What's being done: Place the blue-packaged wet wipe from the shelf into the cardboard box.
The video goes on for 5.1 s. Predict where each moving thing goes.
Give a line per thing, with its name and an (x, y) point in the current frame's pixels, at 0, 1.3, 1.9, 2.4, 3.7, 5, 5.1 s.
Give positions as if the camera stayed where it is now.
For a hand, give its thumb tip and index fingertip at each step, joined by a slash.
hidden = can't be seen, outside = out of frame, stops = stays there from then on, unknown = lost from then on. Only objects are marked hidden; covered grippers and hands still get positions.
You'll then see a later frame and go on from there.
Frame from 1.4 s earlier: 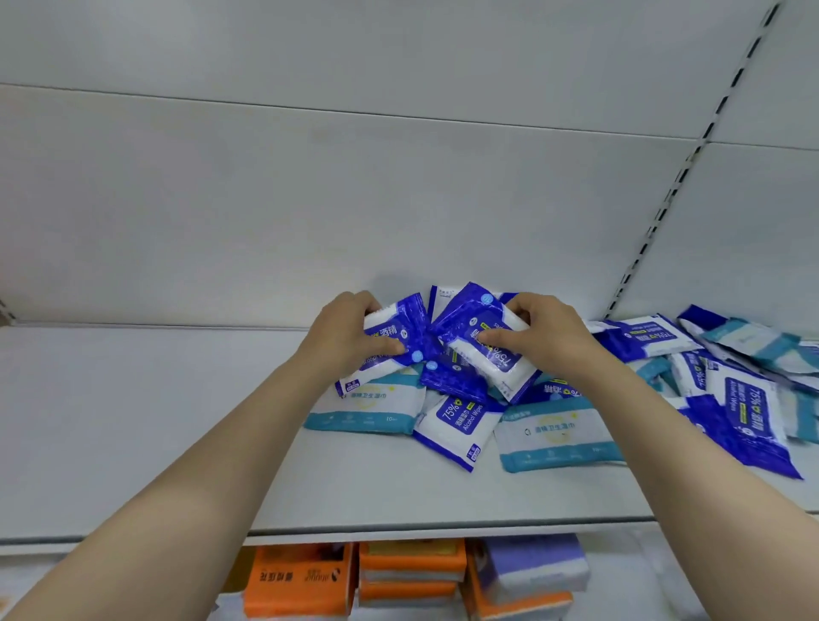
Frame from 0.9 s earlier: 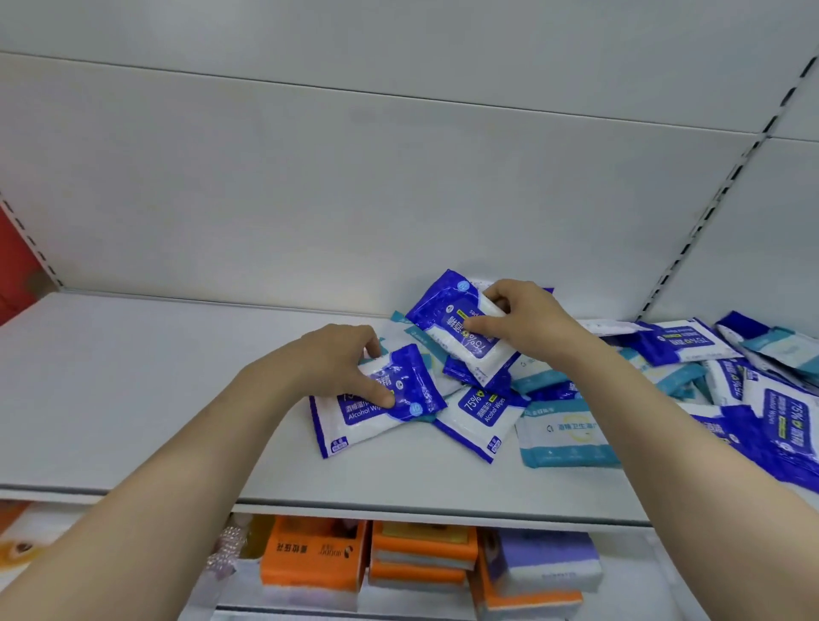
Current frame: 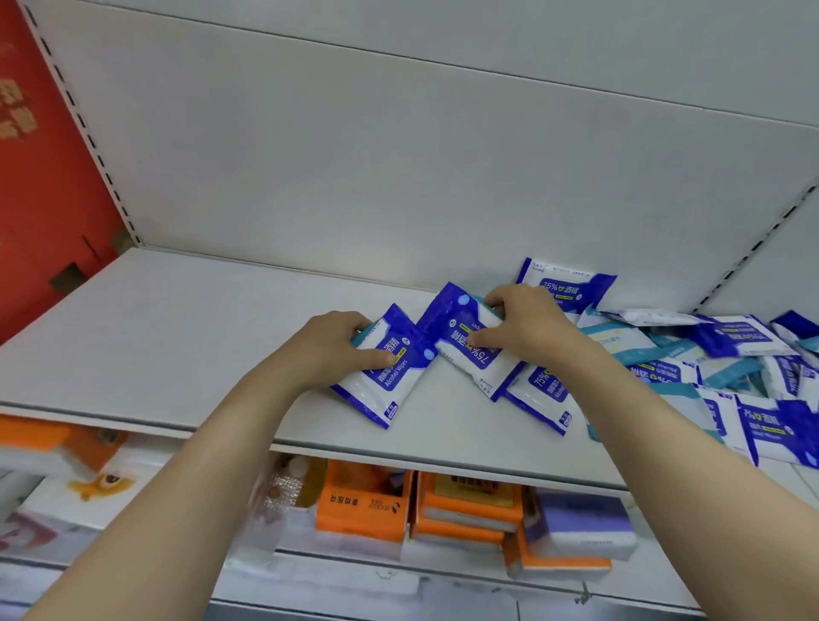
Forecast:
blue and teal wet wipe packs: (386, 364) outside outside outside outside stops
blue and teal wet wipe packs: (471, 339) hidden outside outside outside stops
blue and teal wet wipe packs: hidden hidden hidden hidden hidden (525, 324) (507, 312)
teal and white wet wipe packs: hidden hidden hidden hidden hidden (616, 343) (610, 306)
left hand: (397, 354)/(374, 330) outside outside outside outside (538, 324)/(513, 308) (517, 310)/(506, 289)
right hand: (464, 336)/(481, 306) outside outside outside outside (596, 349)/(600, 320) (591, 312)/(610, 290)

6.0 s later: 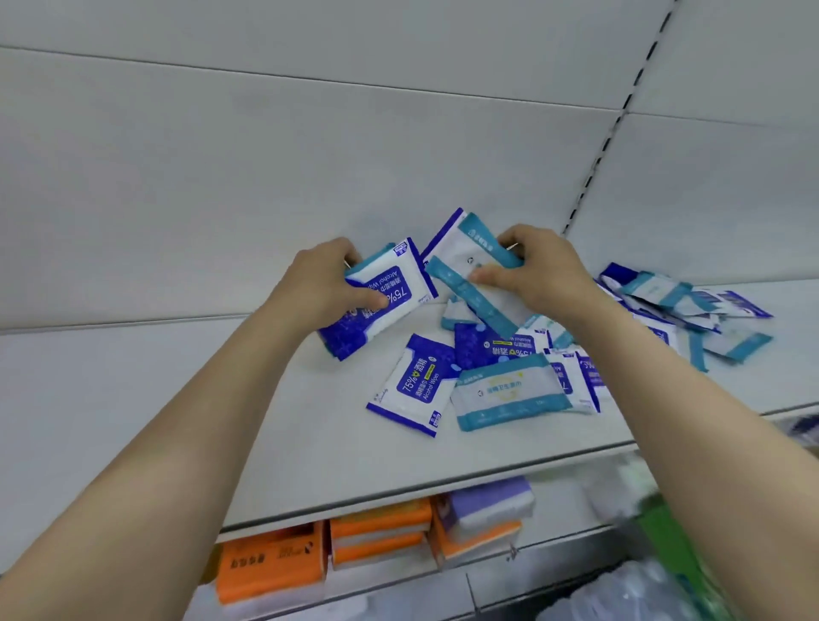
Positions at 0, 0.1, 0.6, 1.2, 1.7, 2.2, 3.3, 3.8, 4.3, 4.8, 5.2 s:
blue and teal wet wipe packs: (379, 297) (413, 305) outside outside outside outside outside stops
teal and white wet wipe packs: (480, 273) (517, 288) outside outside outside outside stops
blue and white wet wipe packs: (417, 383) (417, 383) (417, 383) (417, 383) (417, 383) (417, 383) (417, 383) (417, 383) (440, 359) (426, 364) (443, 335)
teal and white wet wipe packs: (509, 392) (509, 392) (509, 392) (509, 392) (509, 392) (509, 392) (509, 392) (509, 392) (504, 386) (559, 369) (569, 383)
left hand: (391, 302)/(361, 270) (430, 309)/(398, 275) outside outside outside outside outside (637, 473)/(579, 423) (467, 370)/(424, 343) (457, 390)/(398, 333) (454, 340)/(424, 302)
right hand: (467, 270)/(489, 249) (506, 286)/(526, 265) outside outside outside outside outside (693, 443)/(660, 389) (510, 389)/(492, 347) (557, 371)/(558, 353) (564, 387)/(560, 364)

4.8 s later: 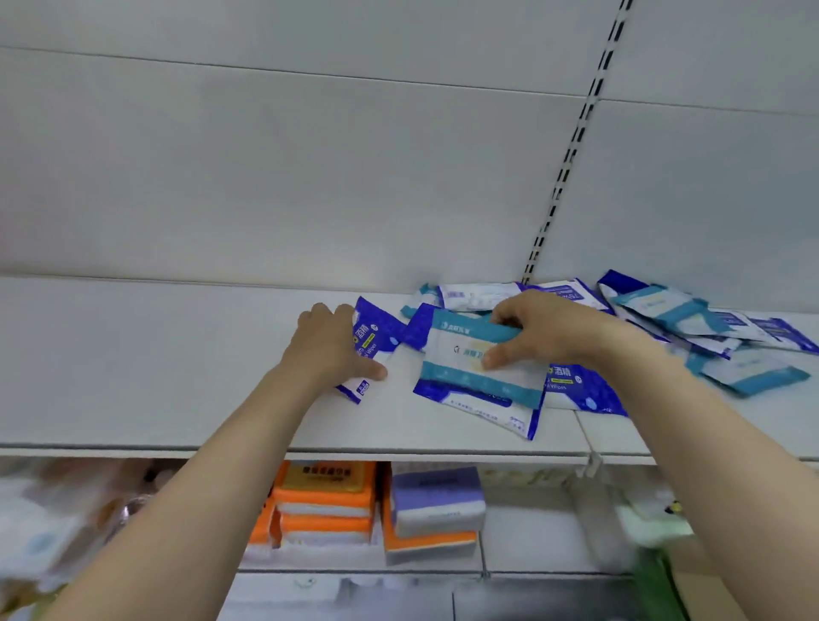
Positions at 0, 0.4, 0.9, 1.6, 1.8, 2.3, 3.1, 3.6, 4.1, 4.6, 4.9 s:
blue and white wet wipe packs: (370, 346) (384, 317) (451, 341) (425, 382) (488, 450) outside outside outside outside outside outside
teal and white wet wipe packs: (482, 361) (494, 378) (540, 344) (571, 444) outside hidden outside outside outside outside hidden
left hand: (390, 373)/(349, 312) (390, 322)/(370, 283) (456, 346)/(461, 325) (435, 386)/(402, 338) (480, 457)/(466, 388) outside outside outside outside outside outside
right hand: (479, 363)/(491, 347) (486, 381)/(495, 360) (533, 342)/(546, 324) (561, 428)/(577, 404) (718, 567)/(739, 524) outside outside outside outside outside outside

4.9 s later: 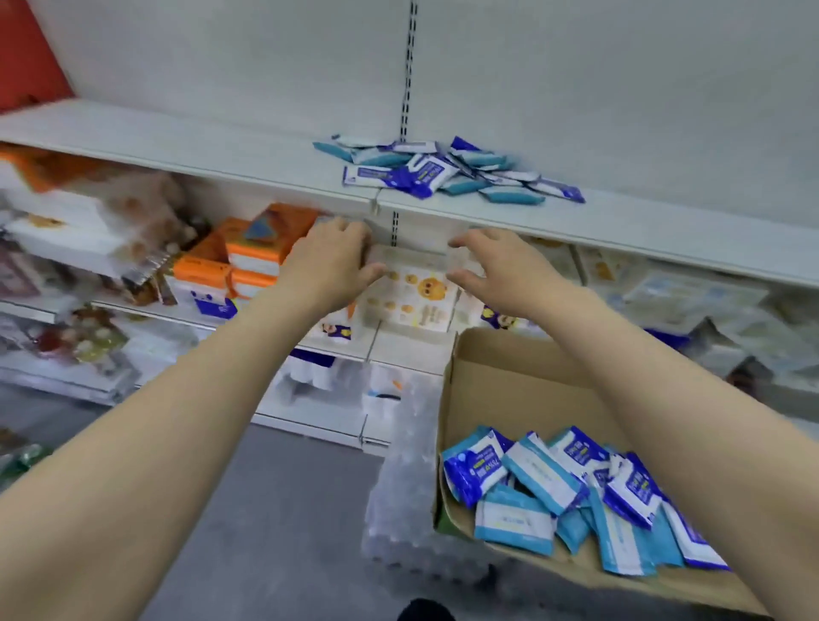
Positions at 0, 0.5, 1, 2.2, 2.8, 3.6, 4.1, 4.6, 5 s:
white and teal wet wipe packs: (362, 142) (362, 142) (362, 142) (346, 156) (311, 149) (307, 152) (309, 152) (311, 154) (315, 134)
blue and teal wet wipe packs: (372, 177) (372, 177) (369, 181) (387, 139) (377, 161) (369, 160) (371, 177) (353, 188) (379, 160)
left hand: (384, 265)/(364, 239) (293, 159)/(282, 133) (320, 144)/(317, 132) (336, 158)/(348, 148) (307, 153)/(295, 141) (304, 152)/(294, 145) (305, 152)/(298, 143) (305, 142)/(300, 142) (306, 131)/(301, 118)
right hand: (449, 271)/(451, 241) (353, 160)/(363, 145) (372, 180)/(376, 167) (373, 131)/(390, 117) (361, 150)/(369, 140) (351, 144)/(359, 136) (347, 159)/(355, 153) (324, 164)/(351, 159) (347, 141)/(376, 133)

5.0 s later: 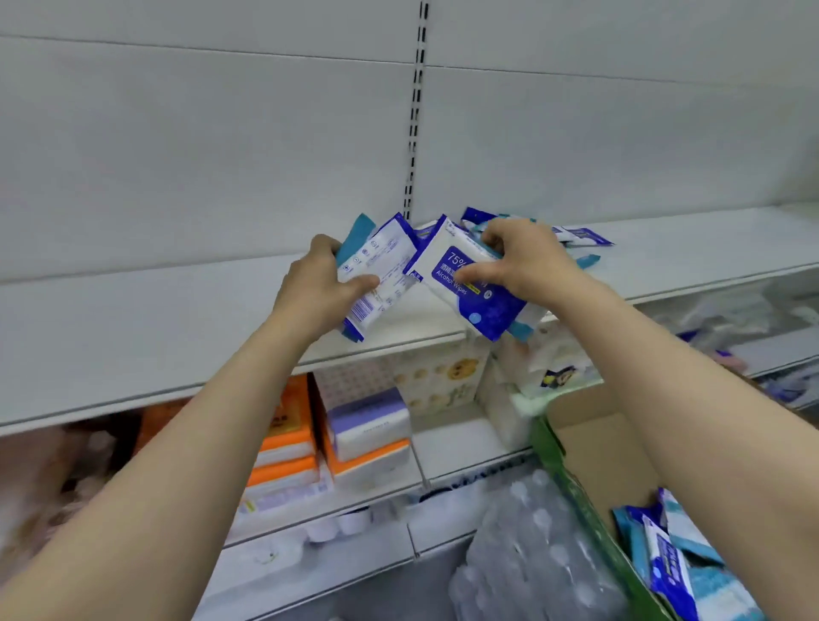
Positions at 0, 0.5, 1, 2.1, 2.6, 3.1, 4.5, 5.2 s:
white and teal wet wipe packs: (377, 273) (735, 481) outside (717, 466) (704, 467) stops
blue and teal wet wipe packs: (468, 279) outside outside (743, 464) (710, 440) stops
blue and teal wet wipe packs: (429, 231) (429, 231) (429, 231) (429, 231) (429, 231) (429, 231) (429, 237) (419, 252)
blue and white wet wipe packs: (480, 274) (480, 274) (480, 274) (480, 274) (480, 274) (480, 274) (490, 240) (483, 230)
left hand: (373, 275)/(344, 254) (746, 496)/(687, 444) outside/(802, 456) (726, 470)/(691, 460) (717, 445)/(678, 414) (710, 368)/(660, 320) (431, 232)/(424, 239) (418, 257)/(424, 230)
right hand: (452, 277)/(483, 254) outside outside (772, 454)/(771, 441) (755, 411)/(732, 387) (754, 354)/(720, 308) (484, 236)/(513, 232) (475, 223)/(498, 225)

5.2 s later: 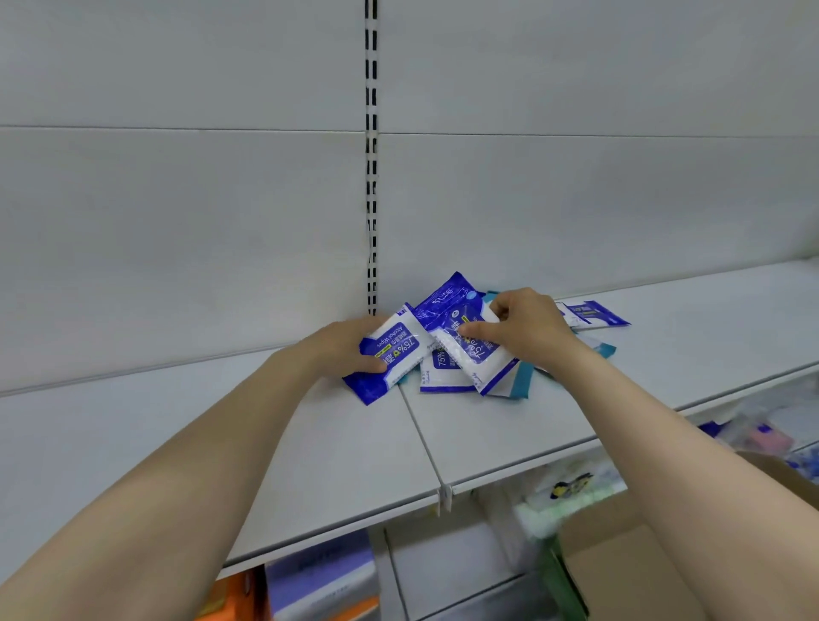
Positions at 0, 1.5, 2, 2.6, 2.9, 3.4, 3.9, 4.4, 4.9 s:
blue and teal wet wipe packs: (389, 352) (325, 383) (651, 479) outside outside outside outside (802, 599) (802, 599)
blue and white wet wipe packs: (467, 333) (424, 404) (806, 521) outside outside outside outside outside outside
left hand: (386, 365)/(394, 324) (313, 388)/(298, 350) (661, 506)/(599, 422) outside outside/(793, 581) outside/(749, 591) outside/(807, 600) (807, 575)/(754, 533) (710, 510)/(655, 444)
right hand: (457, 325)/(487, 327) (409, 401)/(436, 356) outside outside outside outside outside outside/(818, 509) (787, 493)/(745, 432)

